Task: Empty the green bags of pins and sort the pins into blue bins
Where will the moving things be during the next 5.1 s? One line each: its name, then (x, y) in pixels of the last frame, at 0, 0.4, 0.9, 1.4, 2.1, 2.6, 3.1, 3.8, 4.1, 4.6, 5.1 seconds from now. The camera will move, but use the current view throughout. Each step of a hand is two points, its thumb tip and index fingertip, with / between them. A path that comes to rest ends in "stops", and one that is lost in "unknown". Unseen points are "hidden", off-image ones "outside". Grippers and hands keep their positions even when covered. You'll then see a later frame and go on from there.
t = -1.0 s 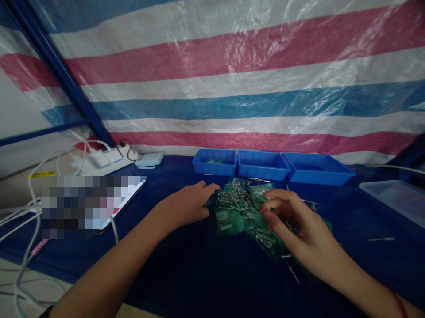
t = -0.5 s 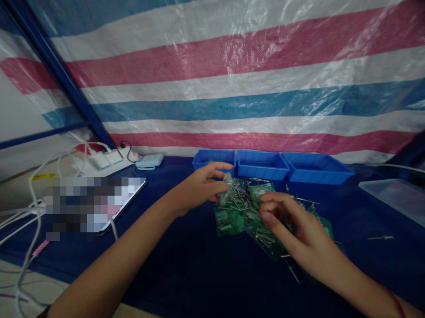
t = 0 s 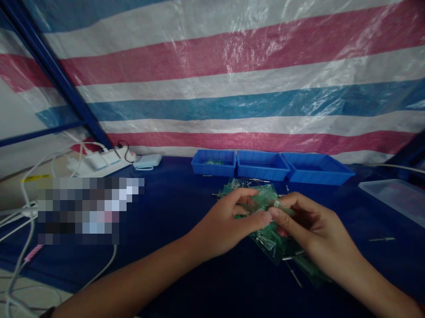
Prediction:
small green plastic bag: (269, 208) (272, 211) (269, 226) (276, 211) (205, 142) (217, 161) stops
small green plastic bag: (230, 224) (230, 224) (230, 224) (230, 224) (230, 224) (230, 224) (232, 222) (268, 199) (266, 200) (267, 207) (279, 203)
left hand: (272, 216)/(264, 199) (271, 216)/(267, 219) (273, 201)/(271, 220) (273, 212)/(273, 214) (211, 150)/(211, 140) (212, 181)/(210, 186) (236, 239)/(223, 219) (265, 204)/(262, 214) (268, 205)/(263, 204) (264, 200)/(265, 202) (269, 218)/(268, 186)
right hand: (268, 212)/(271, 217) (270, 218)/(271, 220) (288, 232)/(272, 219) (273, 223)/(275, 228) (281, 214)/(277, 195) (278, 219)/(270, 204) (268, 224)/(258, 223) (268, 209)/(267, 219) (268, 216)/(266, 219) (285, 207)/(274, 195) (284, 200)/(276, 193)

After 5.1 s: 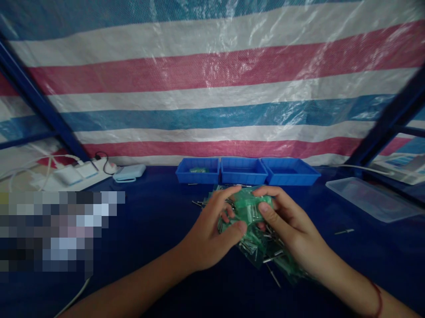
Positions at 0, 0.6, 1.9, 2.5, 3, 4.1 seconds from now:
small green plastic bag: (250, 208) (209, 161) (203, 170) (203, 170) (203, 170) hidden
small green plastic bag: (254, 250) (254, 250) (246, 210) (247, 216) (244, 204) (193, 168)
left hand: (245, 224)/(244, 193) (206, 160)/(199, 155) (242, 216)/(240, 223) (243, 210)/(243, 213) (233, 202)/(232, 203) (243, 211)/(240, 217)
right hand: (258, 205)/(251, 199) (256, 207)/(253, 186) (245, 220)/(241, 216) (261, 218)/(245, 209) (245, 216)/(245, 221) (248, 211)/(247, 198)

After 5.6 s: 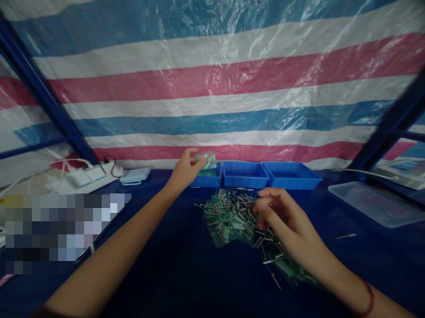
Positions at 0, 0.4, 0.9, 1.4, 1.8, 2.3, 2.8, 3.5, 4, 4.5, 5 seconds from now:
small green plastic bag: (205, 161) (202, 173) (202, 173) (202, 173) (202, 173) (202, 173) (202, 173) (202, 173) hidden hidden hidden
small green plastic bag: (238, 228) (238, 228) (238, 218) (239, 214) (241, 215) (243, 218) (239, 212) (214, 161) (205, 172) stops
small green plastic bag: (220, 233) (220, 233) (220, 233) (220, 233) (220, 233) (220, 233) (220, 233) (220, 233) (223, 233) (230, 217) (232, 213)
left hand: (206, 162)/(201, 155) (222, 197)/(225, 197) (242, 233)/(239, 208) (241, 221)/(235, 224) (239, 220)/(237, 228) (230, 202)/(245, 219) (234, 215)/(238, 212) (227, 226)/(226, 223) (227, 245)/(224, 234) (225, 214)/(225, 216) (234, 211)/(235, 209)
right hand: (260, 204)/(258, 197) (241, 241)/(245, 235) (254, 215)/(253, 222) (242, 224)/(242, 222) (240, 228)/(240, 227) (255, 224)/(251, 222) (253, 210)/(244, 202) (218, 165)/(219, 162) (243, 208)/(240, 203) (244, 217)/(241, 220) (240, 221)/(240, 226)

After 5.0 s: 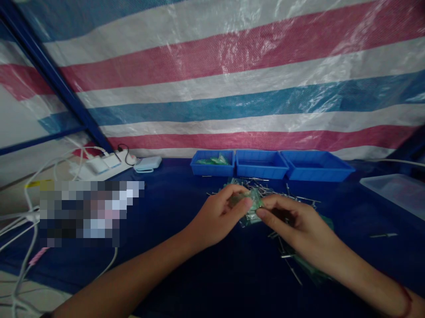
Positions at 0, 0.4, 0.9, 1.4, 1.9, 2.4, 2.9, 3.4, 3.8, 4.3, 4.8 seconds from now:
small green plastic bag: (248, 203) (250, 202) (252, 217) (250, 210) (208, 154) (213, 160) stops
left hand: (251, 202)/(251, 199) (256, 208)/(256, 210) (263, 207)/(264, 210) (252, 214)/(263, 208) (222, 198)/(225, 194) (233, 219)/(232, 202) (229, 210)/(235, 198) (239, 212)/(242, 198) (242, 215)/(244, 198) (244, 218)/(246, 194) (252, 218)/(248, 195)
right hand: (258, 212)/(257, 217) (255, 215)/(260, 218) (274, 220)/(259, 215) (265, 200)/(254, 197) (213, 153)/(211, 149) (244, 215)/(238, 205) (248, 211)/(246, 211) (249, 217)/(245, 208) (253, 217)/(253, 213) (257, 210)/(257, 213) (264, 191)/(265, 200)

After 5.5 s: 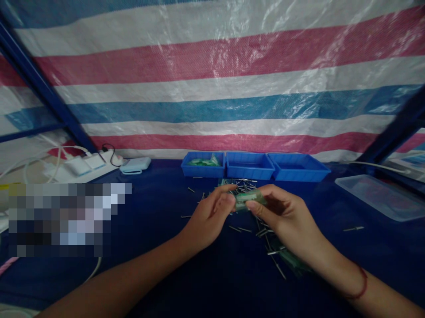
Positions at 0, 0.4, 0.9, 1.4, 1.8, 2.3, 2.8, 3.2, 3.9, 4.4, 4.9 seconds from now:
small green plastic bag: (246, 201) (245, 211) (238, 198) (249, 188) (212, 148) (207, 160) stops
small green plastic bag: (223, 204) (223, 204) (223, 204) (223, 204) (223, 204) (223, 204) (228, 204) (233, 210) (233, 203) (242, 190) (241, 196)
small green plastic bag: hidden hidden hidden hidden hidden (300, 237) (290, 247) (266, 240) (259, 240) stops
small green plastic bag: hidden hidden hidden hidden hidden (312, 260) (299, 261) (281, 255) stops
pile of metal pins: (258, 218) (258, 218) (258, 218) (258, 218) (258, 218) (258, 218) (267, 207) (250, 205) (244, 208) (249, 210) (249, 210)
left hand: (235, 196)/(239, 190) (239, 196)/(247, 191) (234, 196)/(236, 194) (234, 209)/(241, 185) (238, 222)/(243, 210) (222, 211)/(217, 184) (226, 229)/(223, 188) (236, 221)/(237, 194) (235, 204)/(239, 202) (241, 198)/(239, 193) (240, 201)/(236, 203)
right hand: (247, 205)/(248, 202) (250, 209)/(240, 209) (254, 188)/(244, 193) (255, 187)/(257, 187) (216, 149)/(216, 146) (315, 182)/(307, 179) (283, 227)/(281, 195) (254, 213)/(252, 193) (241, 208)/(235, 200) (251, 194)/(248, 199) (248, 206)/(245, 203)

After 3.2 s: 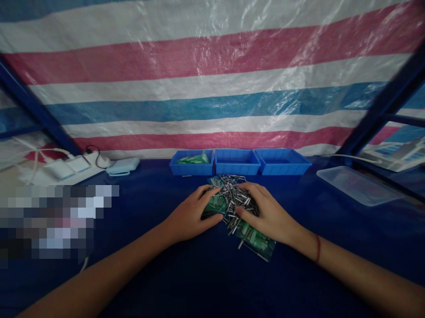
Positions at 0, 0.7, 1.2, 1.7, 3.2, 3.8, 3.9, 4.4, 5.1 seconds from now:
small green plastic bag: (215, 205) (215, 198) (224, 185) (222, 191) (224, 196) (196, 158) stops
small green plastic bag: (250, 231) (244, 233) (244, 233) (244, 233) (244, 233) (244, 233) (244, 233) (237, 224) (237, 193)
left hand: (221, 216)/(223, 189) (220, 200)/(225, 197) (225, 193)/(224, 188) (224, 196)/(221, 198) (226, 199)/(224, 191) (200, 154)/(195, 143) (219, 170)/(219, 162) (247, 240)/(242, 214) (234, 192)/(236, 191)
right hand: (239, 207)/(237, 188) (225, 203)/(220, 196) (234, 189)/(232, 194) (231, 201)/(229, 198) (236, 197)/(234, 190) (269, 188)/(267, 193) (273, 228)/(276, 231) (248, 229)/(250, 234) (242, 202)/(241, 204)

